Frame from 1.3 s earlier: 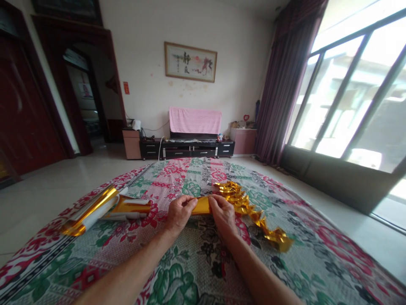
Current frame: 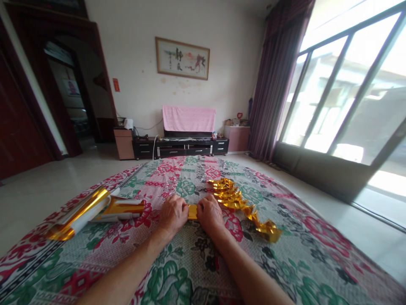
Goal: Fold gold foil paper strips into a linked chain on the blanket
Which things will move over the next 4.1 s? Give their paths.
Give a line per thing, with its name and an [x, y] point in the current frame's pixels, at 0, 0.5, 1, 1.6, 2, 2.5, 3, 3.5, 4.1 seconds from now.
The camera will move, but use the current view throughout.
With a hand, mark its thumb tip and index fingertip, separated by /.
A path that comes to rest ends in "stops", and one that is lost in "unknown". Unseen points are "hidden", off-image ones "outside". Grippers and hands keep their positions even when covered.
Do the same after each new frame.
left hand: [185, 205]/[185, 207] [186, 205]/[187, 208] [189, 210]/[187, 209] [186, 217]/[186, 209] [179, 218]/[186, 211] [190, 216]/[187, 210] [182, 219]/[186, 212] [186, 212]/[187, 202] [187, 213]/[185, 204]
right hand: [200, 203]/[198, 208] [200, 204]/[198, 207] [197, 212]/[198, 211] [200, 215]/[197, 210] [203, 214]/[196, 210] [197, 215]/[197, 210] [203, 216]/[198, 212] stops

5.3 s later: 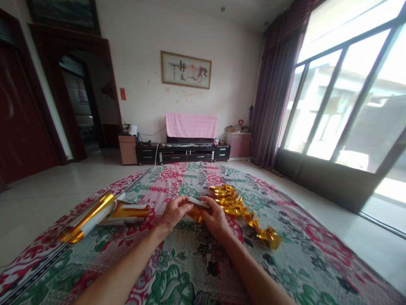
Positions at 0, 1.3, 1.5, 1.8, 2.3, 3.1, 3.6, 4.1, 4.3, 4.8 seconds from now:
left hand: [193, 204]/[192, 201] [188, 215]/[198, 205] [194, 218]/[200, 212] [196, 216]/[199, 214] [197, 211]/[197, 198] [197, 210]/[196, 198] [197, 209]/[196, 198] [195, 208]/[195, 202] [193, 206]/[194, 208] [194, 206]/[195, 207]
right hand: [202, 212]/[199, 199] [204, 205]/[205, 212] [202, 207]/[203, 213] [200, 207]/[202, 214] [198, 208]/[196, 211] [198, 208]/[195, 214] [197, 211]/[194, 215] [197, 211]/[195, 214] [198, 212]/[195, 213] [200, 210]/[197, 210]

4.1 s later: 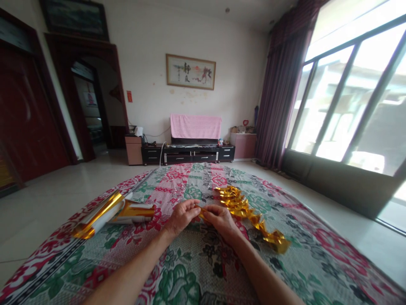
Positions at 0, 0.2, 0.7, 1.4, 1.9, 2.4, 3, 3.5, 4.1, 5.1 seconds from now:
left hand: [201, 209]/[200, 203] [199, 207]/[200, 209] [199, 207]/[200, 208] [196, 203]/[197, 204] [196, 203]/[196, 203] [192, 204]/[193, 208] [188, 210]/[189, 214] stops
right hand: [203, 212]/[200, 215] [204, 213]/[201, 214] [205, 211]/[202, 211] [206, 208]/[205, 206] [208, 207]/[206, 206] [207, 210]/[204, 211] [206, 214]/[205, 215] [208, 215]/[206, 210] stops

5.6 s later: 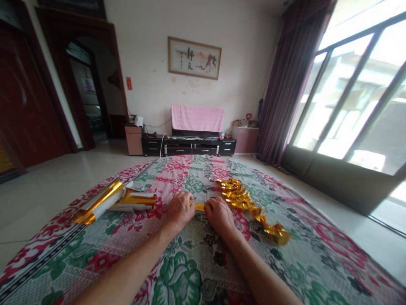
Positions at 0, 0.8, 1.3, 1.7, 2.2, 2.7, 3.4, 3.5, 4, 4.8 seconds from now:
gold foil paper strip: [200, 207] [199, 207] [200, 208] [199, 207] [199, 207] [197, 208] [197, 206] [197, 206] [202, 194] [200, 193]
left hand: [191, 202]/[191, 201] [193, 202]/[193, 204] [193, 203]/[193, 205] [195, 203]/[193, 205] [197, 206]/[193, 205] [188, 206]/[193, 205] [186, 200]/[194, 197] [186, 200]/[194, 197] [197, 196]/[199, 191] [199, 194]/[199, 189]

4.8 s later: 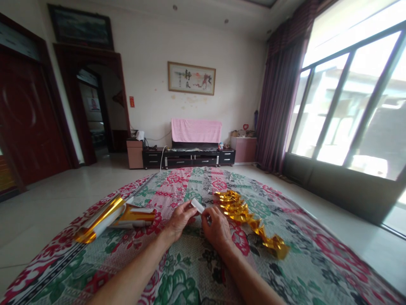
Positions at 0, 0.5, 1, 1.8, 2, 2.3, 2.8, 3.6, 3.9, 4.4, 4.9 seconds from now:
gold foil paper strip: [198, 207] [198, 206] [200, 208] [201, 211] [200, 212] [199, 213] [200, 213] [199, 215] [202, 217] [202, 214] [203, 213]
left hand: [197, 208]/[197, 202] [197, 210]/[198, 202] [197, 211]/[199, 202] [195, 215]/[198, 200] [194, 210]/[196, 201] [193, 211]/[196, 205] [190, 210]/[192, 200] [194, 212]/[201, 209] [196, 215]/[204, 212] [193, 214]/[199, 200] [199, 212]/[200, 209]
right hand: [206, 215]/[204, 218] [207, 214]/[204, 216] [210, 213]/[208, 208] [209, 217]/[207, 206] [209, 217]/[207, 206] [209, 216]/[206, 206] [210, 214]/[207, 206] [207, 215]/[204, 208] [206, 214]/[202, 213] [207, 214]/[204, 212] [204, 212]/[203, 206]

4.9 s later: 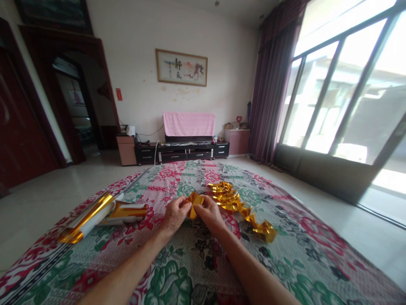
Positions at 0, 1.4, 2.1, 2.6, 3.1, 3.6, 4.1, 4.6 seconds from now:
right hand: [196, 204]/[195, 198] [197, 204]/[194, 204] stops

